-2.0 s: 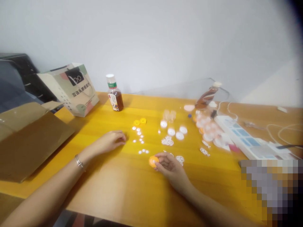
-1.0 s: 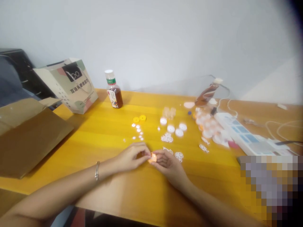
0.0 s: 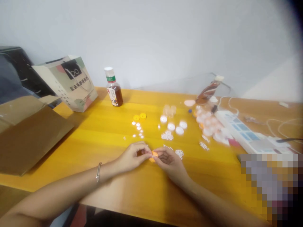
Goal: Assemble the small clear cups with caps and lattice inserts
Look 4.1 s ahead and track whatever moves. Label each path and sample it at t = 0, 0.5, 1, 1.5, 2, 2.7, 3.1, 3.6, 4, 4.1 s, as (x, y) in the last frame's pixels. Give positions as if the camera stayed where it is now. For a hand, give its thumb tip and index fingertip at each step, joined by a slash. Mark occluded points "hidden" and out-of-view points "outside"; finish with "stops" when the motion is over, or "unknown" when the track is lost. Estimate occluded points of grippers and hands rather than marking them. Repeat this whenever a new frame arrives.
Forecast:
left hand: (153, 155)/(151, 157) (153, 153)/(151, 151) (153, 154)/(152, 151) (152, 153)/(151, 150) (152, 153)/(150, 151) (135, 136)/(136, 134) (135, 136)/(134, 138) (146, 155)/(152, 153) (146, 155)/(151, 156) (145, 155)/(151, 156)
right hand: (154, 157)/(155, 153) (154, 157)/(155, 153) (154, 157)/(155, 153) (153, 155)/(154, 152) (152, 155)/(153, 152) (152, 156)/(154, 148) (152, 157)/(153, 148) (151, 160)/(148, 149) stops

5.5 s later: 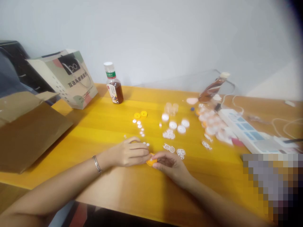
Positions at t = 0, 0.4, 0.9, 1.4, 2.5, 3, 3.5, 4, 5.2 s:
orange round base: (151, 161) (152, 161) (152, 160) (152, 156) (155, 155) (155, 153) (157, 155) (157, 156) (153, 152)
small white gear: hidden hidden (152, 156) (152, 153) (157, 153) (157, 151) hidden hidden (155, 151)
small white gear: (141, 145) (141, 145) (141, 145) (141, 145) (141, 145) (141, 145) hidden hidden (151, 152)
left hand: (142, 159)/(152, 160) (143, 160)/(150, 161) (143, 159)/(152, 157) (147, 152)/(153, 146) (140, 144)/(141, 141) (142, 144)/(141, 145) (150, 163)/(157, 161) (149, 164)/(157, 162) (152, 156)/(152, 152)
right hand: (155, 165)/(153, 160) (154, 165)/(152, 162) (155, 166)/(155, 154) (154, 161)/(155, 152) (157, 153)/(155, 149) (158, 152)/(156, 148) (157, 152)/(157, 152) (158, 153)/(158, 153) (155, 157)/(154, 149)

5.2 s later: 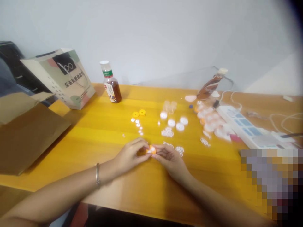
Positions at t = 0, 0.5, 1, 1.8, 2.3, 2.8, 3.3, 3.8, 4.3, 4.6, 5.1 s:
orange round base: (151, 150) (152, 149) (157, 147) (162, 142) (161, 142) (161, 145) (161, 148) (159, 154) hidden hidden hidden
white round cap: (164, 115) (164, 115) (164, 115) (155, 125) (153, 138) (157, 144) (157, 148) (156, 152) (155, 154) (151, 158) (151, 159)
small white gear: (153, 149) (154, 148) (159, 146) (165, 141) hidden hidden hidden hidden hidden hidden hidden
small white gear: (149, 151) (150, 150) (155, 148) (160, 143) hidden hidden hidden hidden hidden hidden hidden
left hand: (150, 155)/(151, 151) (151, 154)/(152, 150) (159, 119)/(162, 118) (153, 122)/(156, 118) (152, 142)/(157, 132) (155, 147)/(160, 138) (155, 152)/(163, 144) (154, 156)/(162, 147) (151, 158)/(162, 151) (152, 165)/(158, 156) (149, 162)/(157, 154)
right hand: (154, 156)/(153, 148) (155, 154)/(154, 147) (158, 152)/(158, 143) (163, 147)/(165, 137) (161, 147)/(163, 139) (160, 149)/(160, 142) (158, 153)/(159, 144) (158, 157)/(160, 148) (158, 159)/(159, 149) (155, 161)/(161, 151) (171, 142)/(172, 140)

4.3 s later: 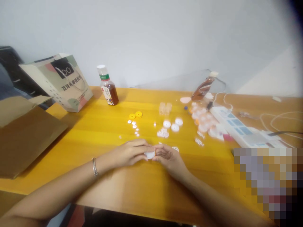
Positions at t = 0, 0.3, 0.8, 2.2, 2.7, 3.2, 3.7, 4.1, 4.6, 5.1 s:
white round cap: (150, 154) (146, 158) stops
white lattice insert: (199, 142) (199, 142) (199, 142) hidden (172, 139) (168, 135) (162, 132) (161, 133) (152, 136) (152, 137)
white lattice insert: (160, 134) (160, 134) (160, 134) (160, 134) (160, 134) (162, 133) (158, 133) (158, 132) (151, 136) (151, 136)
left hand: (146, 158)/(156, 150) (147, 164)/(153, 156) (145, 162)/(153, 154) (147, 163)/(152, 153) (146, 149)/(151, 144) (160, 135)/(160, 135) (156, 134)/(155, 136) (156, 131)/(155, 132) (149, 134)/(148, 134) (151, 134)/(150, 137)
right hand: (152, 158)/(154, 149) (150, 161)/(156, 151) (165, 142)/(167, 140) unknown

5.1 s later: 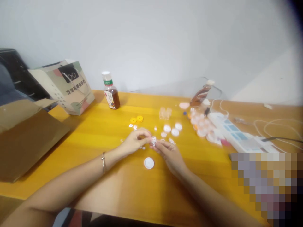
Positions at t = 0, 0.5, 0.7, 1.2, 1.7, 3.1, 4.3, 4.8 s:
white lattice insert: (153, 141) (153, 143) (153, 142) (154, 142) (154, 143) (164, 137) (154, 140) (153, 142)
white lattice insert: (152, 141) (152, 142) (152, 141) (153, 142) (153, 142) (163, 136) (153, 140) (152, 141)
left hand: (153, 138)/(152, 141) (153, 139)/(151, 142) (153, 139)/(152, 143) (153, 139)/(152, 142) (153, 139)/(152, 142) (153, 144)/(158, 138) (151, 139)/(152, 140) (152, 140)/(153, 142)
right hand: (157, 143)/(154, 140) (155, 144)/(153, 142) (156, 144)/(154, 142) (157, 143)/(154, 141) (155, 145)/(154, 143) (166, 135)/(167, 134) (157, 143)/(157, 140) (156, 145)/(155, 141)

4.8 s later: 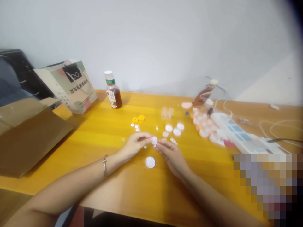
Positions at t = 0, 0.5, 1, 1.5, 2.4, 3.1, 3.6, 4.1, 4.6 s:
white round cap: (150, 162) (150, 162) (150, 162) (150, 162) (150, 162) (152, 152) (152, 152) (154, 147) (160, 143)
white lattice insert: (154, 141) (154, 144) (155, 144) (154, 144) (151, 141) (151, 150) (152, 150) (154, 145) (159, 141)
white lattice insert: (154, 141) (154, 143) (154, 143) (153, 144) (151, 140) (151, 149) (151, 149) (153, 144) (159, 140)
left hand: (153, 139)/(154, 141) (154, 140)/(154, 142) (154, 143)/(157, 139) (153, 146)/(158, 140) (152, 141)/(154, 136) (153, 150)/(157, 150) (153, 151)/(156, 151) (153, 143)/(154, 141) (159, 126)/(160, 120)
right hand: (157, 144)/(156, 141) (157, 144)/(155, 143) (155, 145)/(153, 143) (155, 147)/(152, 143) (152, 157)/(151, 148) (151, 157)/(150, 149) (150, 158)/(150, 151) (153, 151)/(151, 144) (158, 146)/(157, 139)

